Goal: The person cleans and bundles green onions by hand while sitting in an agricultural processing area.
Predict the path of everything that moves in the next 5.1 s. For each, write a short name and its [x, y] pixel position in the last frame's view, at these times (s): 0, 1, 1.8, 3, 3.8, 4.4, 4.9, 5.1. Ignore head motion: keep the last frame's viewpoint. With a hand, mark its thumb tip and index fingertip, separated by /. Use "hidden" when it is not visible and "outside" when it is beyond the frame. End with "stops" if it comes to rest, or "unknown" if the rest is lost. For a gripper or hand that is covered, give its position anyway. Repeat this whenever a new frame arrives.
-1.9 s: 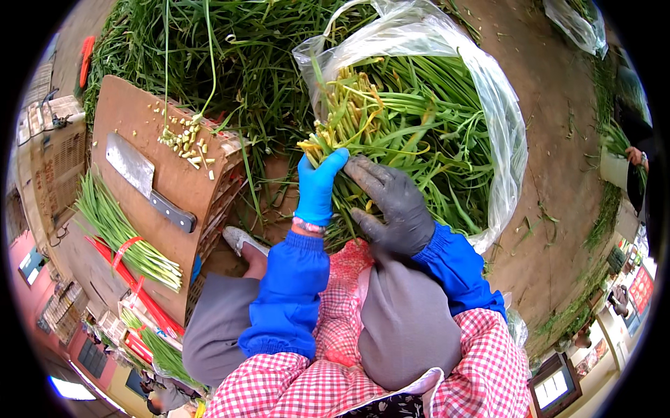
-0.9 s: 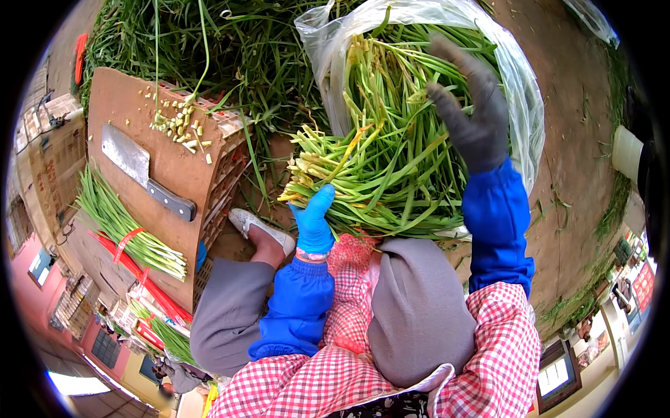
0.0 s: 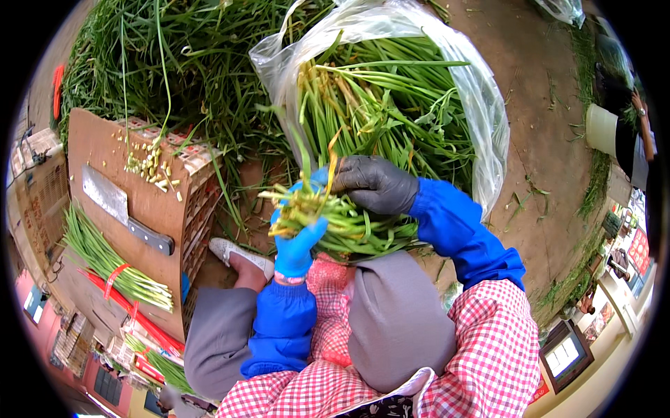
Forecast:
bunch of green onions: [335, 217] [162, 280] [127, 390] [273, 370] [316, 345] hidden [56, 279] [61, 306]
left hand: [323, 223]/[309, 187] [102, 380]/[83, 350] unknown
right hand: [351, 192]/[328, 189] [372, 185]/[361, 175] [310, 305]/[293, 279] [315, 334]/[291, 307] [350, 357]/[318, 317] unknown

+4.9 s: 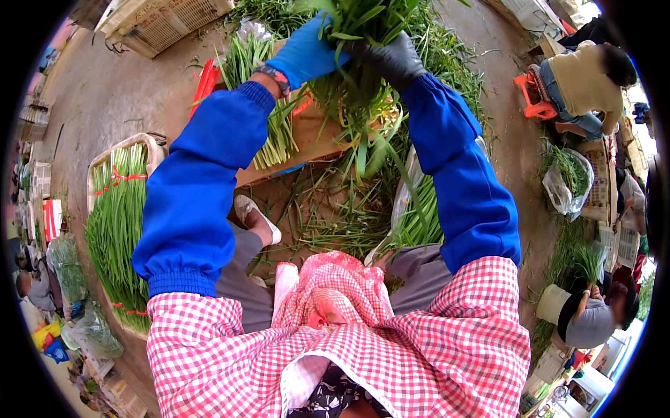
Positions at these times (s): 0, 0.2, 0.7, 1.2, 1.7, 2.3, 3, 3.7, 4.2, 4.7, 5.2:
bunch of green onions: [364, 57] [370, 63] [314, 200] [219, 241] [140, 264] [151, 243] [160, 176] [161, 188] [175, 198] [175, 180] [188, 160]
left hand: [356, 51]/[349, 23] [361, 34]/[367, 7] [340, 150]/[357, 124] [159, 215]/[178, 199] [45, 281]/[56, 282] [39, 205]/[51, 192] [67, 193]/[79, 171] [67, 208]/[75, 179] [66, 223]/[73, 190] [64, 192]/[77, 160] [67, 164]/[81, 139]
right hand: [343, 46]/[350, 22] [356, 33]/[362, 20] [306, 173]/[301, 120] [315, 233]/[316, 208] [358, 244]/[362, 205] [281, 274]/[276, 270] [273, 245]/[270, 210] [268, 230]/[260, 225] [284, 237]/[270, 227] [310, 301]/[304, 300] [263, 265]/[260, 231]

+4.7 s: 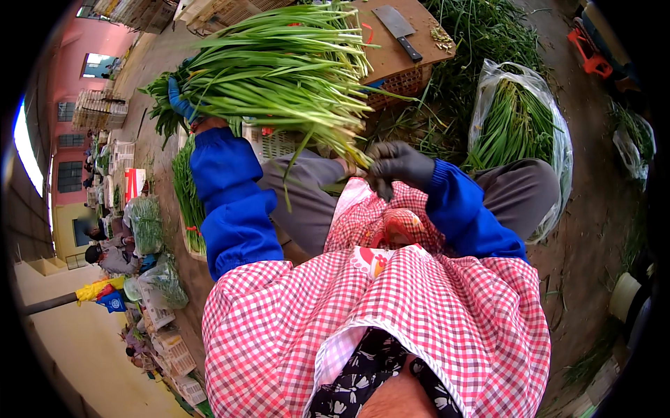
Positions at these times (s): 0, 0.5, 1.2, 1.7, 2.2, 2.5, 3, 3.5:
bunch of green onions: [267, 82] [278, 70] [252, 90] [269, 97] [294, 92] [302, 105] [269, 120] [256, 133]
left hand: [173, 81]/[188, 62] [178, 65]/[193, 50] [184, 70]/[195, 61] [210, 68]/[217, 71] [203, 58]/[207, 72] [200, 68]/[213, 67] [176, 103]/[183, 107] [163, 125]/[174, 128]
right hand: [373, 168]/[369, 171] [334, 138]/[333, 107] [390, 156]/[390, 125] [357, 165]/[362, 168] [356, 127]/[357, 110] [391, 111]/[392, 104] [401, 139]/[399, 142] [365, 130]/[364, 106]

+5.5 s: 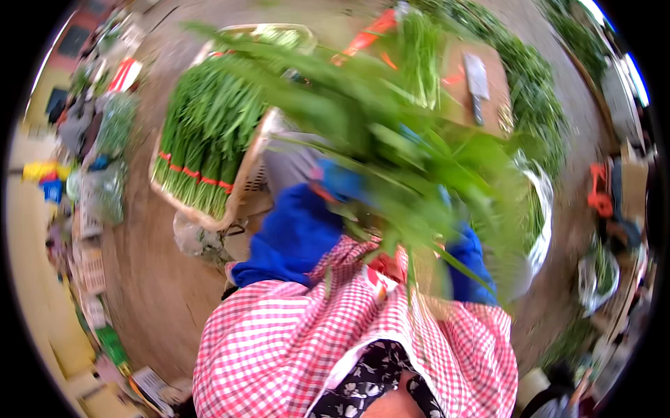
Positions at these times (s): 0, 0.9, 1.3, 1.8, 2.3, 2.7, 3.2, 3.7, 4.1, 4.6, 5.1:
bunch of green onions: [393, 157] [359, 139] [339, 128] [299, 89] [309, 69] [330, 61] [355, 59] [346, 77] [364, 91] [353, 90] [356, 86]
left hand: [418, 218]/[447, 208] [314, 22]/[322, 36] [281, 29]/[302, 30] [237, 35]/[255, 32] [234, 2]/outside outside outside [276, 0]/outside outside [278, 8]/[309, 5] [267, 2]/outside
right hand: [445, 204]/[447, 202] [408, 210]/[397, 196] [428, 207]/[417, 201] [437, 215]/[454, 174] [416, 207]/[412, 202] [425, 183]/[423, 172] [432, 153]/[421, 137] [423, 162]/[409, 149] [454, 203]/[437, 187] [442, 221]/[449, 204] [422, 206]/[417, 205]

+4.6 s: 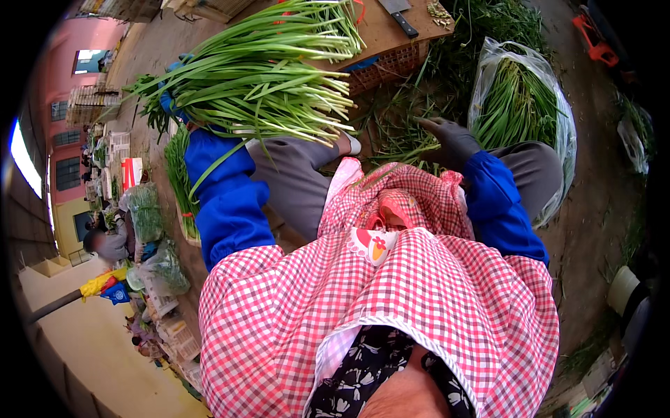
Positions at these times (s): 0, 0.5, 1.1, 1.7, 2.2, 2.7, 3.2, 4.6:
bunch of green onions: [253, 86] [255, 80] [275, 76] [279, 82] [271, 79] [252, 79] [263, 79] [278, 94]
left hand: [163, 76]/[175, 61] [155, 78]/[161, 67] [168, 58]/[179, 50] [188, 54]/[203, 45] [185, 49]/[196, 46] [164, 71]/[177, 64] [169, 59]/[183, 50] [185, 82]/[197, 76]
right hand: [423, 146]/[422, 126] [388, 142]/[386, 142] [354, 83]/[339, 91] [424, 148]/[421, 145] [356, 98]/[344, 79] [456, 124]/[453, 114] [370, 128]/[367, 123] [399, 139]/[391, 150]

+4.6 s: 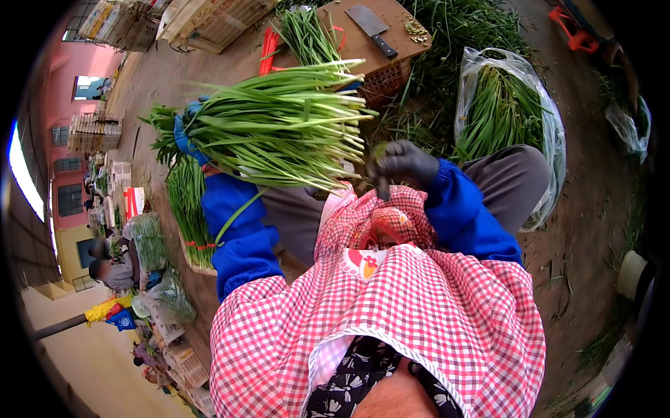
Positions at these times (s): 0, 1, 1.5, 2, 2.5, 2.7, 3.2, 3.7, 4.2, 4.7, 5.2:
bunch of green onions: [267, 125] [250, 132] [247, 122] [253, 121] [364, 118] [382, 131] [348, 94] [284, 115] [250, 161] [235, 155] [245, 151]
left hand: [180, 117]/[191, 111] [165, 120]/[175, 111] [146, 104]/[160, 93] [184, 96]/[199, 84] [360, 120]/[361, 101] [359, 125]/[363, 108] [340, 106]/[333, 85] [290, 135]/[297, 125] [199, 138]/[209, 133] [169, 167]/[176, 161] [185, 145]/[192, 138]
right hand: [380, 161]/[374, 172] [403, 141]/[399, 114] [390, 125]/[384, 128] [399, 154]/[407, 97] [367, 135]/[371, 110] [375, 122]/[364, 121] [335, 104]/[328, 108] [296, 143]/[277, 129] [345, 162]/[342, 155] [407, 148]/[398, 136] [296, 124]/[272, 111]

